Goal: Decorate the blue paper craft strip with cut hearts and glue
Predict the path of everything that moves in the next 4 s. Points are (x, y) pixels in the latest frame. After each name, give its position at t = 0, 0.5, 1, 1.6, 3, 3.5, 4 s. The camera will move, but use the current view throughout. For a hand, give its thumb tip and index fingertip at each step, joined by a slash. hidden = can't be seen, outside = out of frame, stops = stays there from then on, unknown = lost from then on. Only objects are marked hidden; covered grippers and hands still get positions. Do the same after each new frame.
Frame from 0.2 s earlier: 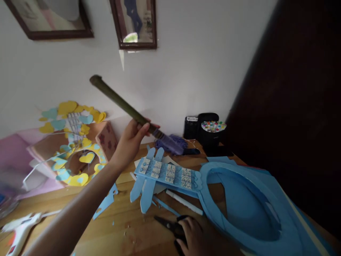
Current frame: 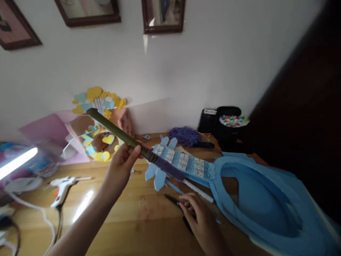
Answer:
black scissors: (181, 206) (188, 210) stops
green stick wound with purple yarn: (136, 146) (83, 201) (59, 206) (89, 178) (150, 128) (145, 135) (144, 134)
short strand of purple yarn: hidden (127, 221) (169, 243) (214, 220) hidden hidden hidden
left hand: (144, 146)/(145, 146) (87, 198)/(94, 195) (55, 201)/(64, 197) (95, 171)/(95, 178) (155, 134)/(152, 136) (155, 142)/(148, 144) (149, 141)/(146, 141)
right hand: (186, 206)/(182, 204) (130, 231)/(125, 236) (173, 220)/(175, 226) (235, 222)/(232, 220) (228, 156)/(227, 157) (219, 164)/(218, 163) (210, 162)/(209, 163)

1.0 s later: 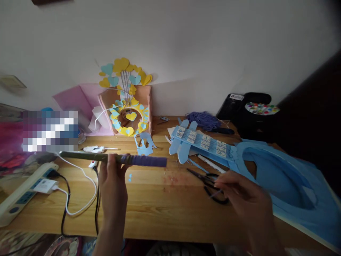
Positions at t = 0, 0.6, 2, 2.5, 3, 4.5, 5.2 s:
green stick wound with purple yarn: (115, 159) (133, 141) (176, 105) (172, 112) (170, 111) (177, 117) (175, 118)
short strand of purple yarn: (214, 194) (245, 185) hidden hidden hidden hidden hidden
left hand: (112, 154)/(116, 153) (138, 136)/(136, 142) (180, 112)/(178, 114) (181, 120)/(173, 121) (174, 119)/(171, 118) (174, 120)/(174, 118) (175, 122)/(173, 120)
right hand: (217, 179)/(219, 183) (270, 187)/(264, 187) (256, 138)/(254, 139) (243, 146)/(242, 145) (233, 143)/(232, 145) stops

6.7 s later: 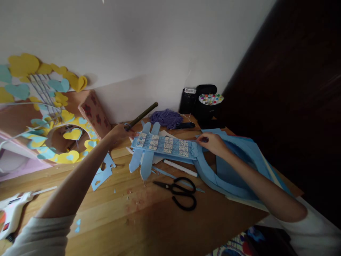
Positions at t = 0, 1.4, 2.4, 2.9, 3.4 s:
green stick wound with purple yarn: (131, 124) (140, 126) (139, 125) hidden hidden

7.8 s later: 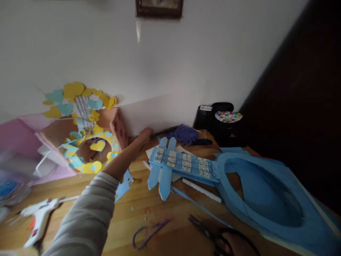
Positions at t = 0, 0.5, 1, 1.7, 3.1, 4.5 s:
short strand of purple yarn: (149, 233) (149, 233) (149, 233) (152, 242) (185, 153) (186, 153)
left hand: (157, 137)/(156, 133) outside (122, 246)/(123, 244) (140, 252)/(138, 229) (162, 146)/(160, 145) (162, 144)/(160, 145)

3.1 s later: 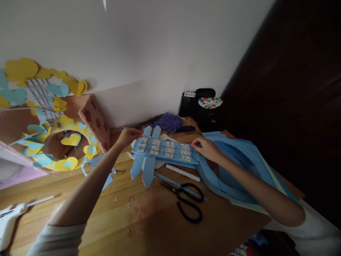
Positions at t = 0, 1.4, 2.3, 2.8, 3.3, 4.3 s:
white hot glue gun: (11, 220) (11, 220) (11, 220) (11, 220) (17, 223) (214, 167)
left hand: (144, 135)/(142, 135) (143, 134)/(143, 135) (137, 137)/(137, 138) outside (6, 253)/(19, 255) (150, 164)/(135, 153)
right hand: (193, 145)/(192, 147) (198, 146)/(196, 149) (212, 149)/(218, 156) unknown

